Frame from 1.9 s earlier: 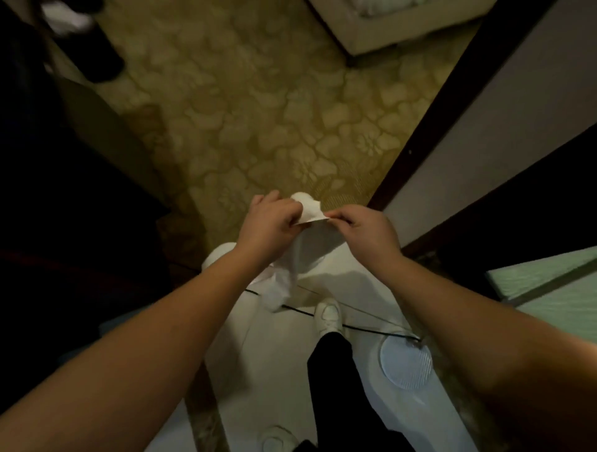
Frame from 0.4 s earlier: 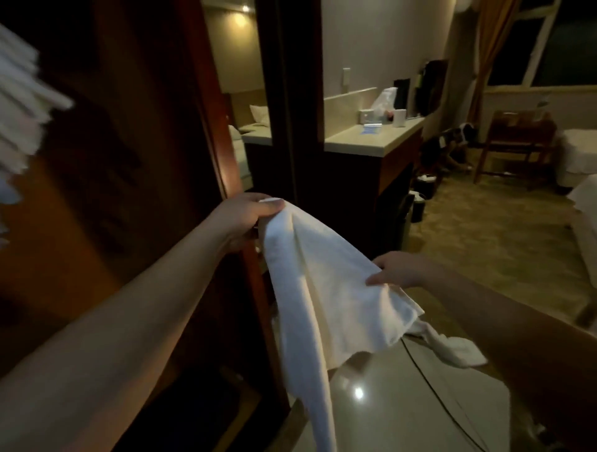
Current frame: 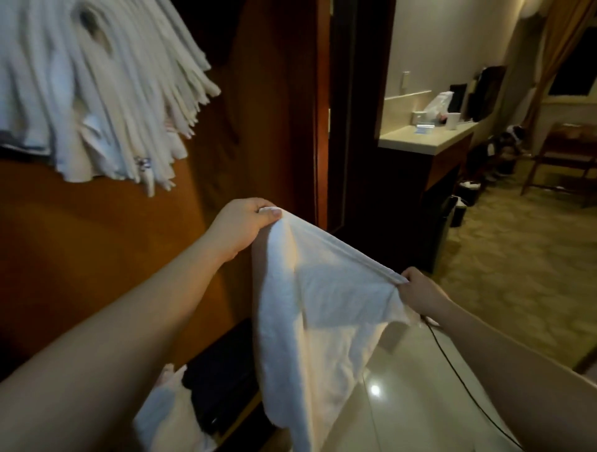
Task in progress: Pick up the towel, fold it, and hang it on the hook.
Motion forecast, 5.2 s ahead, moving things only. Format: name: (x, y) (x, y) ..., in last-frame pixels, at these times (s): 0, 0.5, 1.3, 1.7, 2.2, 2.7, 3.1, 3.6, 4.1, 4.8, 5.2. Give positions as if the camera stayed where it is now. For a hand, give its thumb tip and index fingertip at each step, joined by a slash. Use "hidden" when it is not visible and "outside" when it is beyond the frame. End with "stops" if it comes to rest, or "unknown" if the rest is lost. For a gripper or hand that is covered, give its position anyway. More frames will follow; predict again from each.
white towel with red flower emblem: (317, 312) (266, 391) (317, 440) (301, 425) (313, 412) (290, 338) (294, 318) (302, 345) (306, 412) (309, 438) outside
left hand: (277, 208)/(282, 214) (213, 262)/(221, 274) (268, 257)/(300, 264) (272, 247)/(289, 246) (292, 237)/(296, 233) (229, 208)/(243, 215) (201, 210)/(212, 204) (189, 226)/(203, 238) (224, 330)/(226, 323) (294, 352)/(294, 347) (319, 362)/(348, 377)
right hand: (399, 285)/(401, 283) (330, 293)/(321, 266) (274, 279)/(287, 277) (278, 241)/(290, 247) (273, 234)/(291, 231) (341, 271)/(354, 269) (351, 206)/(361, 200) (346, 201)/(344, 201) (331, 304)/(329, 301) (302, 352)/(293, 323) (289, 394)/(310, 331)

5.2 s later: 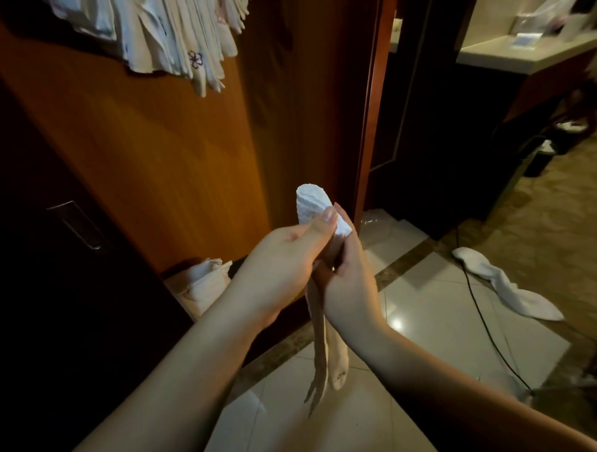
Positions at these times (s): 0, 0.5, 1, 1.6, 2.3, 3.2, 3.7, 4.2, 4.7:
white towel with red flower emblem: (322, 303) (312, 269) (311, 236) (294, 193) (302, 195) (302, 219) (301, 223) (329, 162) (329, 99)
left hand: (331, 212)/(355, 232) (299, 198)/(281, 185) (294, 142)/(298, 147) (282, 86)/(285, 90) (271, 59)/(270, 55) (269, 74)/(261, 81) (251, 74)/(243, 86) (286, 159)/(281, 156) (314, 168)/(303, 151)
right hand: (307, 253)/(331, 205) (321, 181)/(313, 137) (339, 182)/(316, 184) (312, 191)/(326, 171) (331, 153)/(331, 162) (319, 238)/(304, 229) (306, 227)/(298, 234) (325, 148)/(310, 172) (314, 80)/(317, 103)

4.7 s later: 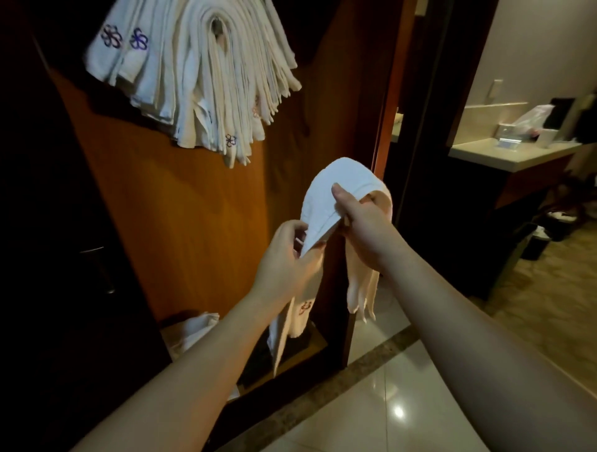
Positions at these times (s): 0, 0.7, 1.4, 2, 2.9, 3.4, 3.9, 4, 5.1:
white towel with red flower emblem: (338, 191) (335, 200) (343, 193) (337, 178) (312, 221) (306, 214) (317, 217) (316, 215) (260, 66)
left hand: (322, 242)/(314, 228) (300, 236)/(301, 228) (290, 268)/(293, 262) (221, 249)/(206, 236) (198, 258)/(199, 252) (167, 270)/(188, 267) (236, 323)/(229, 309) (248, 332)/(240, 319) (221, 87)/(243, 95)
right hand: (327, 179)/(328, 191) (331, 184)/(323, 211) (357, 185)/(349, 195) (387, 152)/(389, 159) (380, 198)/(370, 193) (364, 192)/(359, 191) (351, 195)/(350, 196) (344, 197)/(344, 198) (272, 54)/(267, 70)

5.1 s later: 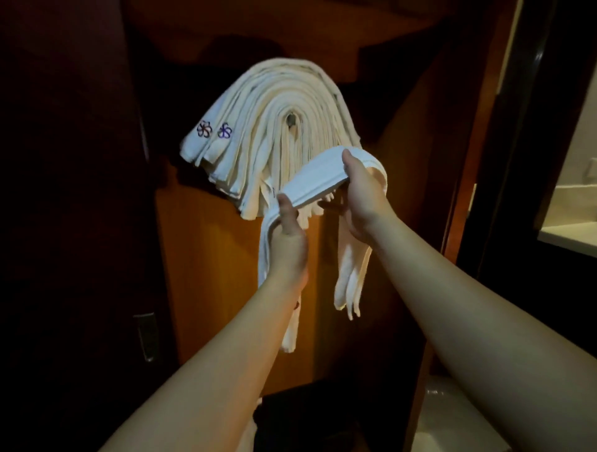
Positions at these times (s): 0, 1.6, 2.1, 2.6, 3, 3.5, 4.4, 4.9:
white towel with red flower emblem: (326, 172) hidden (284, 60) (290, 61) (287, 64) hidden hidden hidden

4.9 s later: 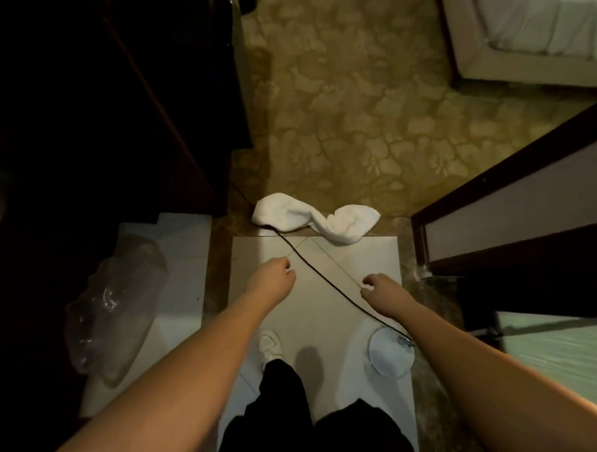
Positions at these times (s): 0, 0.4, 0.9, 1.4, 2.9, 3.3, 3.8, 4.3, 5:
white towel with small flower emblem: (315, 219) (315, 219) (315, 219) (314, 221) (358, 112) (323, 116) outside hidden hidden
left hand: (290, 268)/(287, 266) (314, 216)/(311, 221) (344, 195)/(339, 199) (346, 211)/(337, 213) (325, 53)/(317, 50) outside unknown
right hand: (361, 290)/(364, 282) (370, 234)/(376, 236) (379, 208)/(379, 210) (368, 216)/(373, 219) (372, 96)/(380, 98) outside/(512, 5) unknown

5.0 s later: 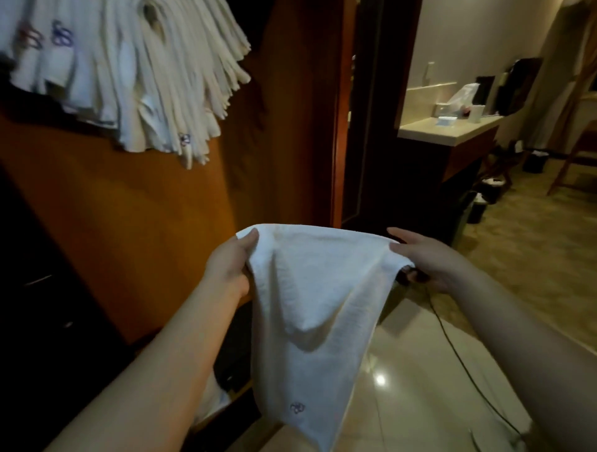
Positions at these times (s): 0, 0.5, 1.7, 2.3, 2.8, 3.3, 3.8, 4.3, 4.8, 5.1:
white towel with small flower emblem: (315, 317) (269, 372) (272, 344) (269, 313) (307, 318) (275, 350) (274, 362) (282, 361) (292, 361) (311, 326)
left hand: (262, 232)/(253, 237) (242, 256)/(263, 259) (233, 232)/(247, 233) (202, 217)/(222, 217) (223, 208)/(242, 210) (230, 244)/(246, 251) (244, 306)/(253, 300) unknown
right hand: (388, 243)/(386, 229) (260, 284)/(259, 282) (317, 273)/(331, 271) (325, 222)/(320, 206) (338, 198)/(334, 194) (325, 258)/(308, 262) (291, 287)/(283, 293) unknown

